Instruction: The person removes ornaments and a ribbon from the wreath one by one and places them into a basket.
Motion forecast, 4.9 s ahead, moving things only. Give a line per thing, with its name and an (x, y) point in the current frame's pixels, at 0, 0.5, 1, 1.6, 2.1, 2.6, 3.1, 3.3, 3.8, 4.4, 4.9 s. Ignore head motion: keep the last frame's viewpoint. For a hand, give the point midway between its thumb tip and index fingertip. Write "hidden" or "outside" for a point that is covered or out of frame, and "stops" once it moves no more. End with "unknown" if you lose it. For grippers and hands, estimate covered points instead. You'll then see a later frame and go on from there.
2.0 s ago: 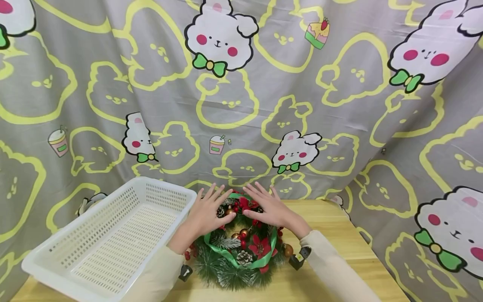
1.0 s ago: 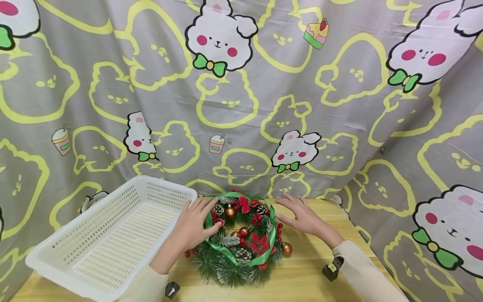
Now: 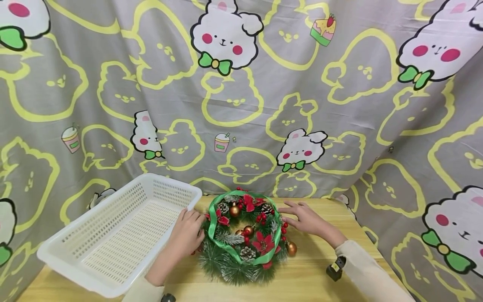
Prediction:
left hand: (203, 225) (202, 223) (203, 223) (205, 225) (203, 225) (205, 219) (206, 208) (207, 207) (207, 208) (208, 207) (212, 199)
right hand: (281, 217) (281, 217) (280, 217) (280, 217) (279, 217) (279, 217) (280, 217) (279, 217) (275, 225) stops

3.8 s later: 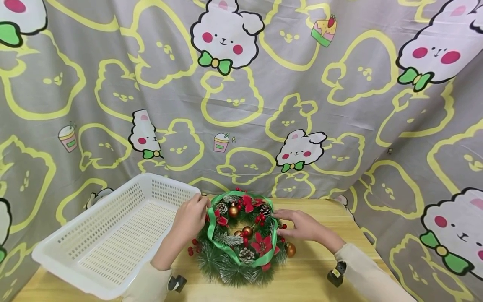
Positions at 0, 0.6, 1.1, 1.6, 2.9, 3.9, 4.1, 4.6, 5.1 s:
red ball ornament: hidden (208, 218) (211, 210) (215, 198) (174, 181) (149, 191) (147, 193) (145, 197) (148, 206)
left hand: (206, 208) (207, 208) (211, 200) (216, 188) (175, 170) (147, 181) (146, 182) (142, 188) (147, 196)

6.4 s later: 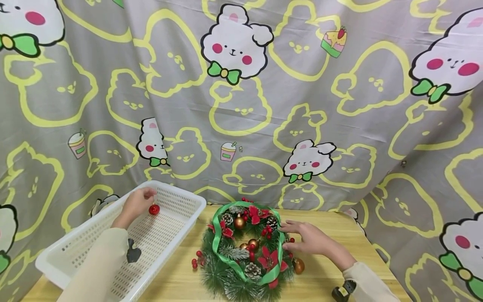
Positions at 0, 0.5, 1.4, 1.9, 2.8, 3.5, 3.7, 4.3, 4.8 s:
gold ball ornament: (239, 222) (239, 222) (239, 222) (239, 222) (238, 222) (238, 222) (238, 222) (236, 212) (230, 208)
left hand: (152, 197) (163, 186) (217, 183) (238, 200) (243, 222) (240, 226) (240, 226) (238, 216) (231, 211)

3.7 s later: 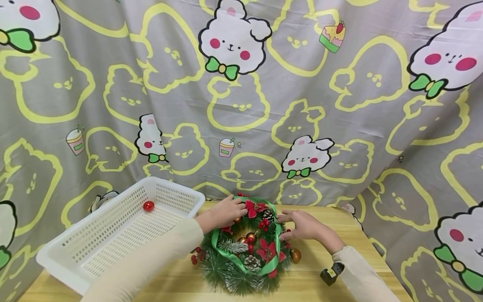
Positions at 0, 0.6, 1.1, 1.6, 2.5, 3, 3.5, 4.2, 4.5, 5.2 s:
gold ball ornament: (236, 217) (235, 208) (228, 204) (225, 199) (212, 177) (190, 177) (171, 181) (166, 195) (165, 198) (163, 203)
left hand: (239, 221) (236, 212) (229, 207) (226, 203) (212, 182) (190, 180) (170, 183) (164, 197) (163, 200) (161, 204)

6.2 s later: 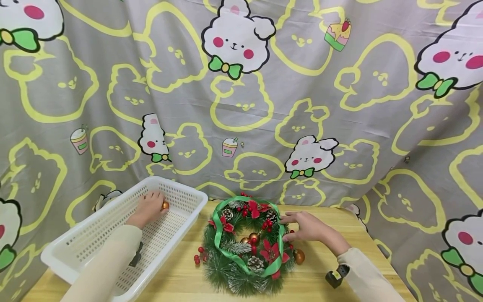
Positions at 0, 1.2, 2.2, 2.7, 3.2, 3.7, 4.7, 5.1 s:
gold ball ornament: (244, 242) (244, 242) (244, 242) (244, 242) (244, 242) (245, 239) (246, 237) (244, 229)
left hand: (163, 205) (174, 182) (244, 189) (262, 214) (255, 236) (247, 242) (247, 240) (246, 232)

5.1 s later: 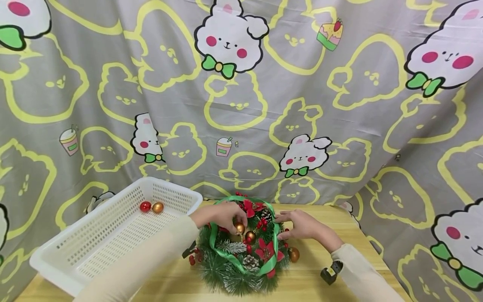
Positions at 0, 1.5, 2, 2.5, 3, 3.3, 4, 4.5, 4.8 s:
gold ball ornament: (239, 228) (237, 205) (218, 189) (189, 181) (171, 185) (167, 193) (168, 208) stops
left hand: (241, 232) (242, 209) (222, 193) (191, 184) (173, 188) (170, 195) (170, 214) stops

